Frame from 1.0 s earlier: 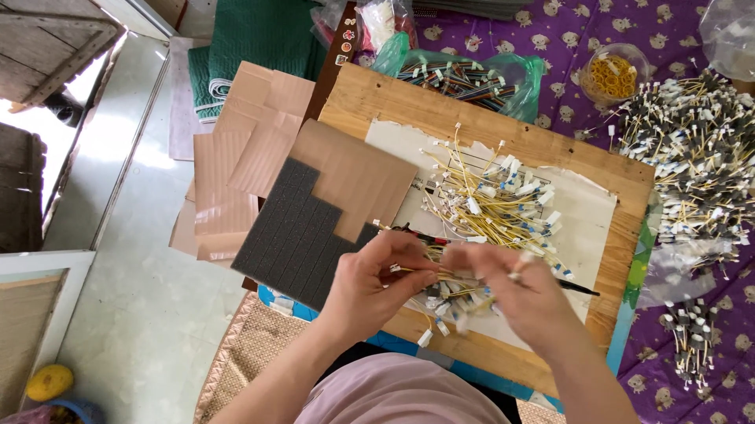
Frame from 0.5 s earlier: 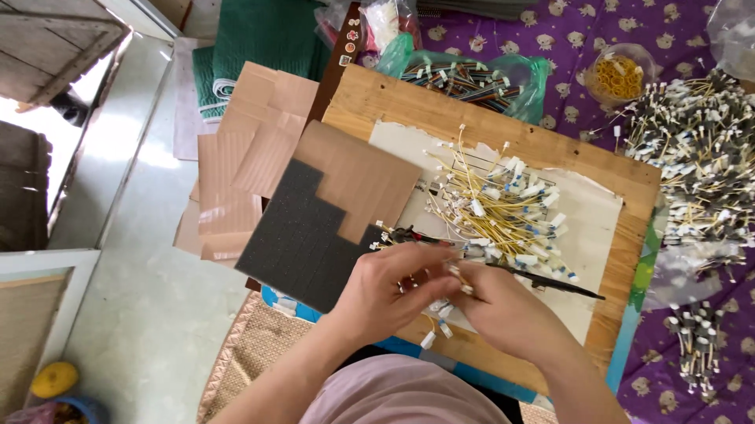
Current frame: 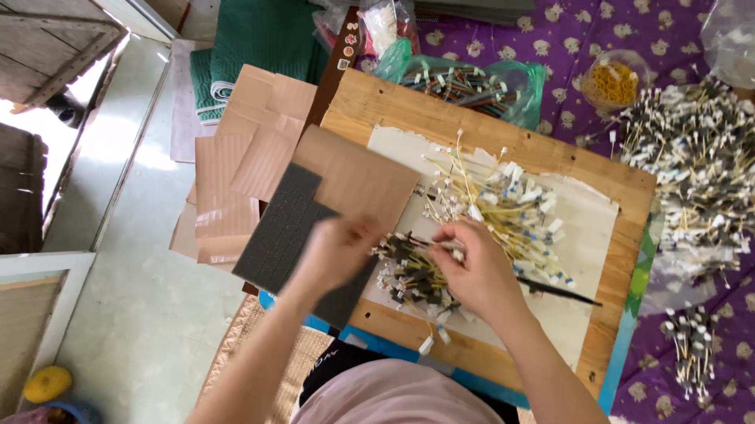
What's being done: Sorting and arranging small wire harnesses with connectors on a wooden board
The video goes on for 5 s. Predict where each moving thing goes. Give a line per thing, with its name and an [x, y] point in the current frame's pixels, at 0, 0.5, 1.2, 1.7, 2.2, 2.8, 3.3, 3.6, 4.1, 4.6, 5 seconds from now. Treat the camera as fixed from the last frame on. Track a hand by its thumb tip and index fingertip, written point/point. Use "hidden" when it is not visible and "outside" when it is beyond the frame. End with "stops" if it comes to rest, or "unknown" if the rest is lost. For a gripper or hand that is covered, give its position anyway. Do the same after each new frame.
yellow wire harness with white connectors: [434, 244] [433, 247] [436, 247] [436, 255] [437, 272] [443, 269] [425, 271] [431, 285] [428, 263] hidden hidden
small dark gray foam strip: [313, 187] [306, 193] [417, 263] [424, 261] [430, 257] [435, 270] hidden hidden hidden hidden hidden
left hand: [380, 236]/[381, 236] [312, 205]/[306, 187] [409, 270]/[403, 269] [424, 252]/[412, 267] [383, 231]/[435, 257] [385, 230]/[418, 220] [426, 275]/[420, 263] [450, 311]/[444, 260] [432, 270]/[430, 248] [398, 230]/[390, 233] [290, 204]/[306, 178]
right hand: [432, 251]/[433, 241] [432, 256]/[436, 246] [442, 260]/[434, 245] [439, 268]/[433, 247] [451, 283]/[448, 281] [454, 281]/[451, 278] [487, 244]/[470, 227] [454, 299]/[431, 244] [425, 269]/[459, 190] [427, 254]/[415, 228] [435, 254]/[432, 243]

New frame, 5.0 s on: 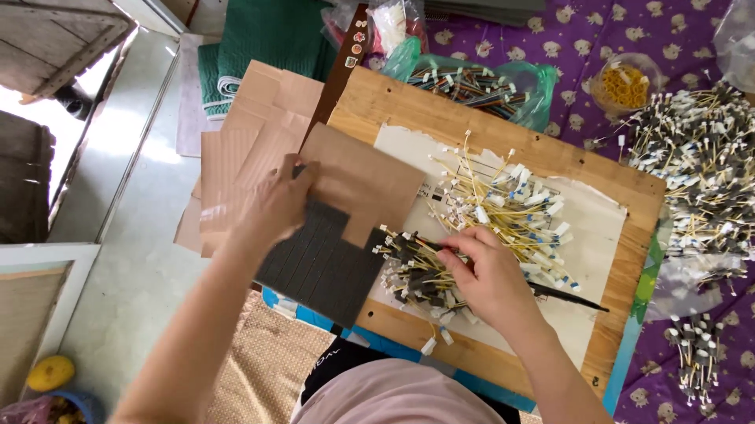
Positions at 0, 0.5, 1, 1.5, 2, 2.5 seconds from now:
yellow wire harness with white connectors: [439, 246] [443, 246] [443, 250] [446, 256] [445, 286] [438, 314]
small dark gray foam strip: [302, 174] [298, 182] [423, 259] [436, 263] [436, 275] [421, 331]
left hand: [296, 201]/[313, 175] [309, 200]/[294, 175] [417, 267]/[409, 273] [432, 252]/[419, 265] [393, 237]/[438, 267] [418, 295]/[433, 282]
right hand: [441, 254]/[438, 243] [444, 259]/[439, 248] [448, 262]/[439, 249] [450, 270]/[438, 247] [455, 295]/[453, 293] [448, 329]/[444, 327]

